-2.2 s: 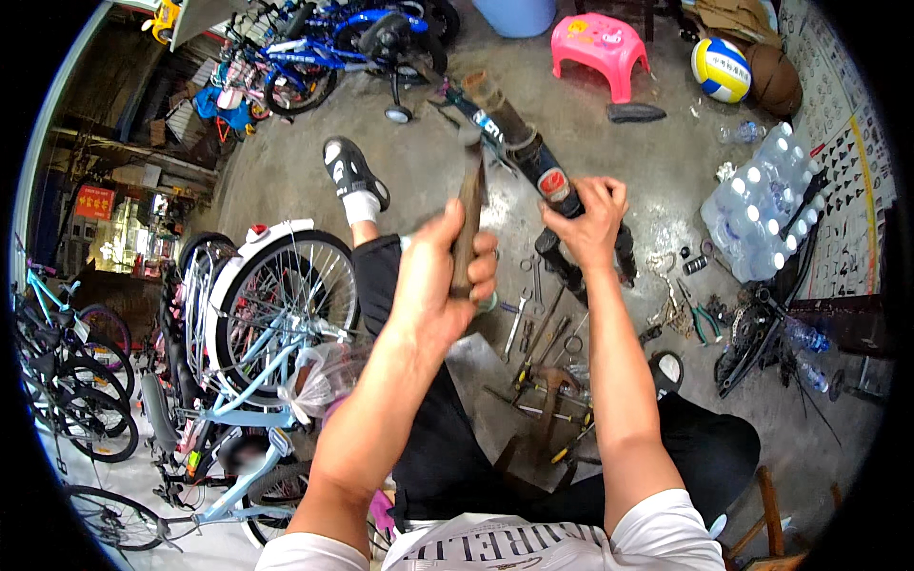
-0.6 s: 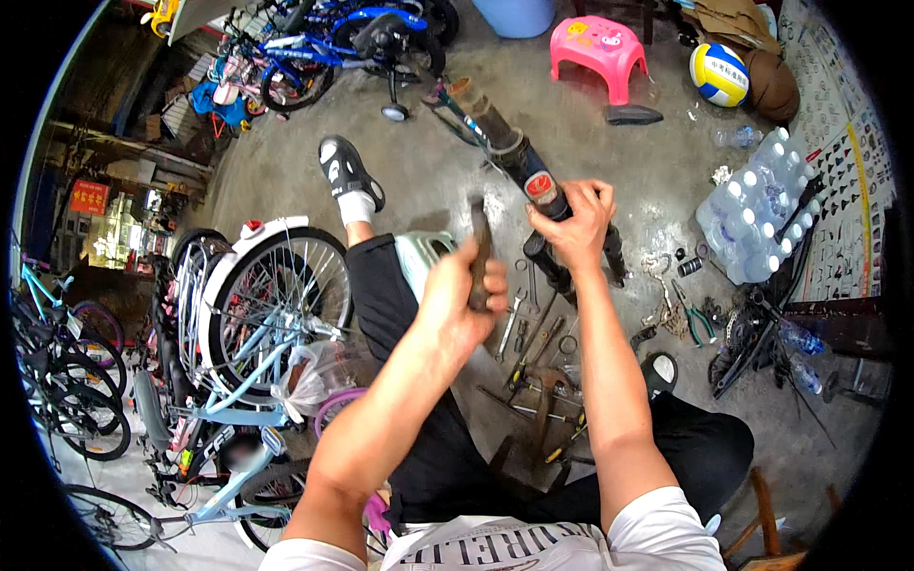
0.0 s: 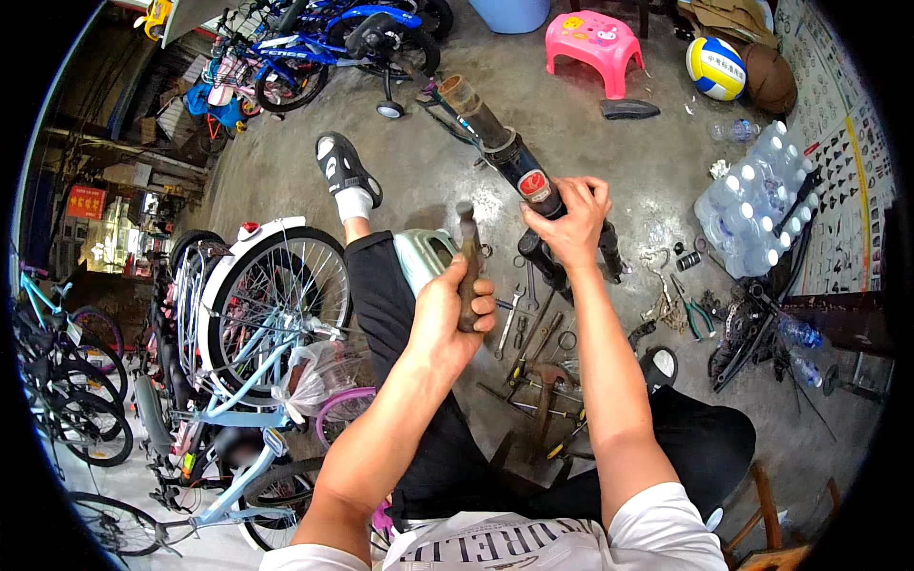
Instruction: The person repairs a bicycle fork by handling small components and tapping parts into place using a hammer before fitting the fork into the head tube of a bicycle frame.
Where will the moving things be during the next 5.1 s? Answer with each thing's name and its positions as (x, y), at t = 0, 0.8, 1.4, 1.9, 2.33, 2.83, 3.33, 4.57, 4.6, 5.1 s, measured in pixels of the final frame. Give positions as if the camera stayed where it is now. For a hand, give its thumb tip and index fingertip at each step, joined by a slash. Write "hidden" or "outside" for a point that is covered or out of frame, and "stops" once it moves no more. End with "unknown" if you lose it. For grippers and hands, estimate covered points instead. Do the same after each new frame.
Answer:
wooden-handled hammer: (470, 261) (538, 290) (616, 157) (623, 170) (623, 166) (554, 153) (616, 151) (635, 148) (635, 149) (629, 155)
black bicycle fork with rusty steerer: (557, 221) (554, 218) (561, 213) (573, 219) (580, 218) (566, 220) (575, 217) (579, 216) stops
black RIDER bicycle frame: (470, 130) (462, 124) (464, 125) (480, 121) (491, 120) (473, 126) (481, 124) (486, 124) stops
left hand: (462, 250)/(476, 260) (536, 297)/(543, 292) (561, 228)/(535, 216) (561, 240)/(562, 227) (568, 235)/(565, 227) (556, 241)/(554, 233) (565, 235)/(563, 227) (567, 233)/(556, 222) (566, 233)/(555, 222) (587, 231)/(564, 219)
right hand: (531, 207)/(553, 184) (573, 251)/(576, 245) (610, 176)/(626, 166) (618, 172)/(619, 161) (607, 163)/(609, 151) (562, 152)/(551, 139) (606, 147)/(606, 137) (626, 148)/(628, 143) (626, 149)/(627, 144) (625, 157)/(624, 151)

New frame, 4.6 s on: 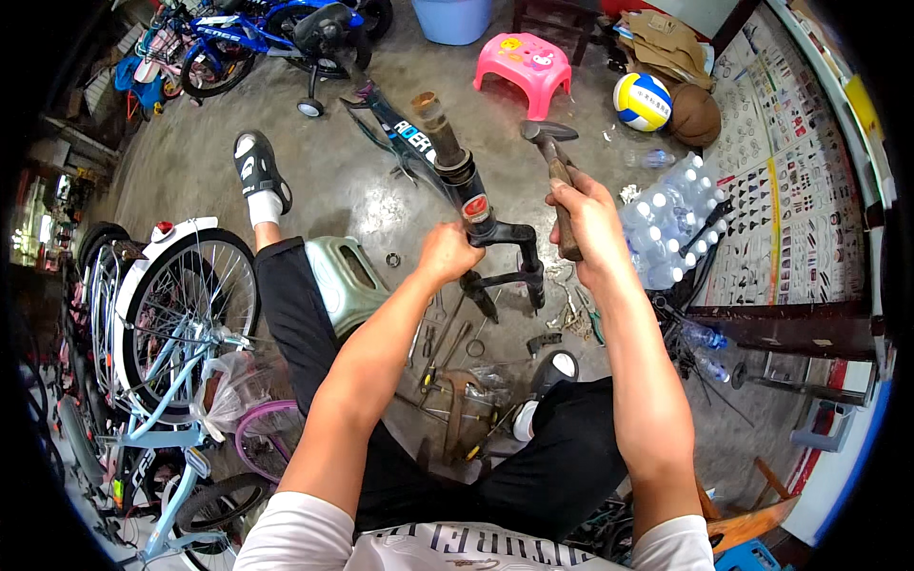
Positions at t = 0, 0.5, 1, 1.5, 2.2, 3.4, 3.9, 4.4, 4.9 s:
wooden-handled hammer: (560, 181) (555, 187) (551, 186) (533, 187) (591, 194) (553, 164) (555, 175) (499, 168) (533, 149)
black bicycle fork with rusty steerer: (490, 234) (495, 233) (498, 229) (497, 226) (487, 212) (499, 206) (499, 204) (488, 208) (499, 204)
left hand: (479, 249)/(467, 238) (500, 250)/(477, 236) (508, 242)/(481, 235) (507, 239)/(480, 232) (499, 223)/(467, 213) (511, 217)/(475, 217) stops
right hand: (553, 182)/(552, 175) (552, 190)/(548, 181) (542, 187)/(540, 178) (538, 184)/(527, 173) (584, 193)/(587, 182) (542, 162)/(539, 151) (531, 168)/(532, 154) (516, 166)/(508, 159) (525, 161)/(538, 132)

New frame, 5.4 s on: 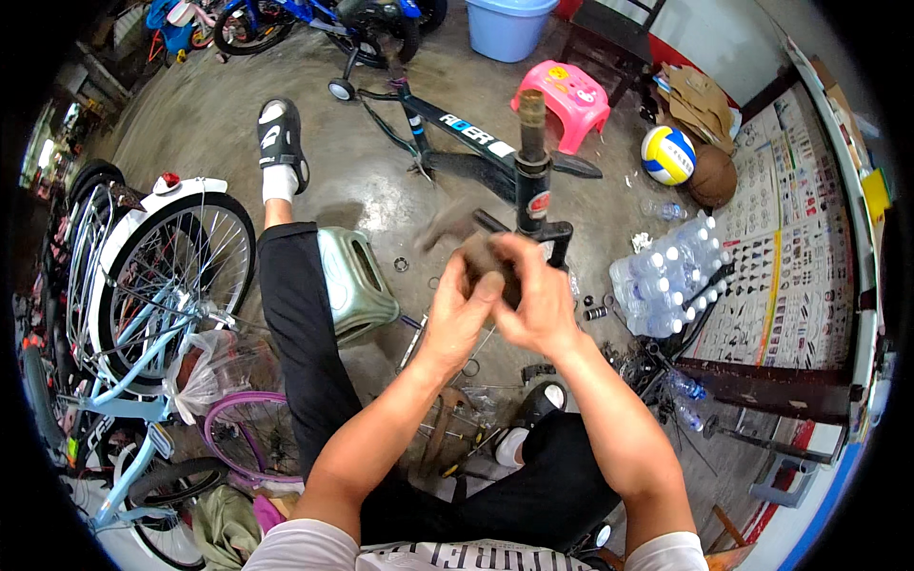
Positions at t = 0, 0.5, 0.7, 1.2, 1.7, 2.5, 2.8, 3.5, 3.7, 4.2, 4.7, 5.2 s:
wooden-handled hammer: (474, 250) (418, 335) (430, 333) (425, 333) (421, 333) (433, 358) (429, 407) (465, 431) stops
black bicycle fork with rusty steerer: (537, 237) (537, 237) (532, 235) (525, 230) (524, 257) (550, 288) (542, 301) (542, 308) (544, 303) (547, 300) (552, 308) (556, 297)
black RIDER bicycle frame: (460, 137) (460, 137) (458, 137) (448, 134) (452, 144) (462, 190) (466, 198) (482, 194) (486, 190) (487, 189) (505, 197) (496, 196)
left hand: (480, 267)/(485, 250) (444, 326)/(436, 329) (456, 329)/(451, 330) (445, 329)/(435, 328) (443, 326)/(428, 320) (446, 362)/(436, 348) (443, 413)/(443, 406) (518, 329)/(511, 295) (546, 322)/(535, 298) (546, 316)/(541, 302) (543, 320)/(540, 303) (539, 314)/(530, 292)
right hand: (485, 288)/(498, 237) (537, 212)/(576, 180) (517, 196)/(564, 158) (511, 163)/(534, 156) (517, 189)/(535, 167) (564, 258)/(576, 224) (569, 246)/(576, 216) (525, 235)/(559, 220) (526, 234)/(548, 229) (534, 234)/(542, 232) (534, 252)/(564, 204) (719, 377)/(711, 361)

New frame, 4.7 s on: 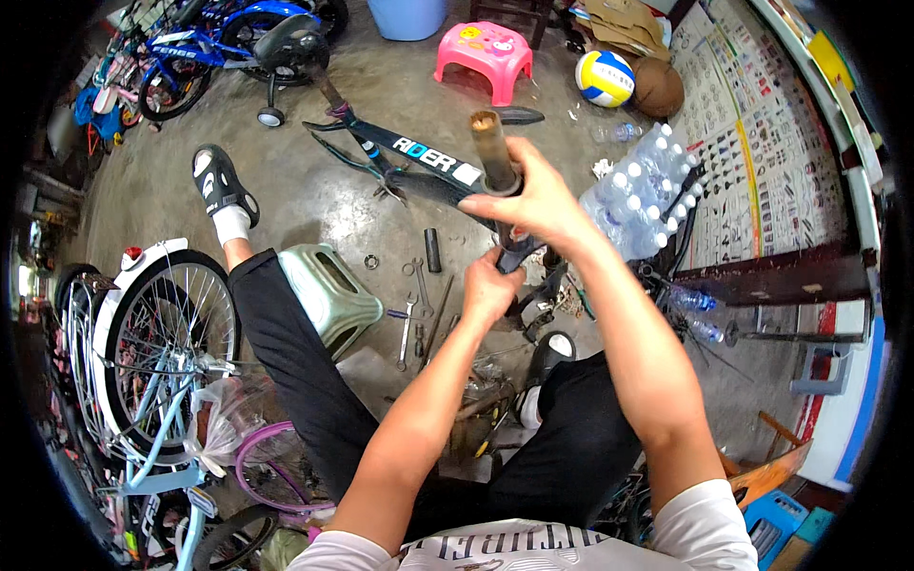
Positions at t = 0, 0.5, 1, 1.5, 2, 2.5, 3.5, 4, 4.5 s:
black RIDER bicycle frame: (421, 157) (425, 163) (438, 165) (438, 165) (438, 165) (438, 165) (438, 165) (438, 165) (426, 158)
black handlebar with stem: (680, 250) (680, 250) (680, 250) (680, 250) (680, 250) (672, 283) (680, 94) (506, 36) (477, 46)
left hand: (517, 271)/(510, 255) (511, 266)/(498, 247) (437, 339)/(432, 330) (420, 400)/(415, 396) (408, 409)/(403, 401) (412, 409)/(408, 401) (496, 219)/(467, 117) (464, 61)/(425, 67) (477, 76)/(441, 106)
right hand: (470, 201)/(490, 147) (718, 278)/(705, 264) (583, 479)/(583, 477) (573, 499)/(573, 499) (567, 508)/(568, 508) (623, 347)/(628, 350) (703, 307)/(696, 283) (731, 164)/(657, 168) (507, 236)/(523, 192)

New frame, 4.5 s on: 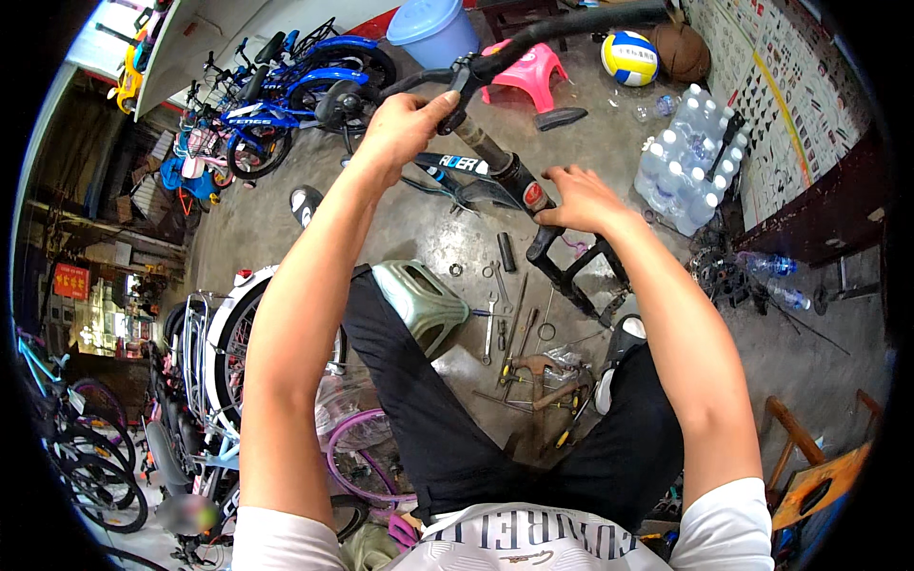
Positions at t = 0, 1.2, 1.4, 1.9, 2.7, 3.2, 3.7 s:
black handlebar with stem: (478, 69) (463, 69) (466, 70) (469, 70) (481, 75) (468, 96) (469, 109)
left hand: (458, 95)/(445, 125) (467, 97)/(429, 113) (467, 103)/(430, 113) (477, 106)/(447, 130) (492, 106)/(449, 123) (473, 118)/(450, 113) (475, 134)/(458, 123)
right hand: (540, 217)/(552, 178) (531, 238)/(547, 204) (529, 236)/(546, 207) (528, 237)/(548, 212) (533, 232)/(552, 210) (526, 235)/(543, 210) (524, 238)/(540, 213)

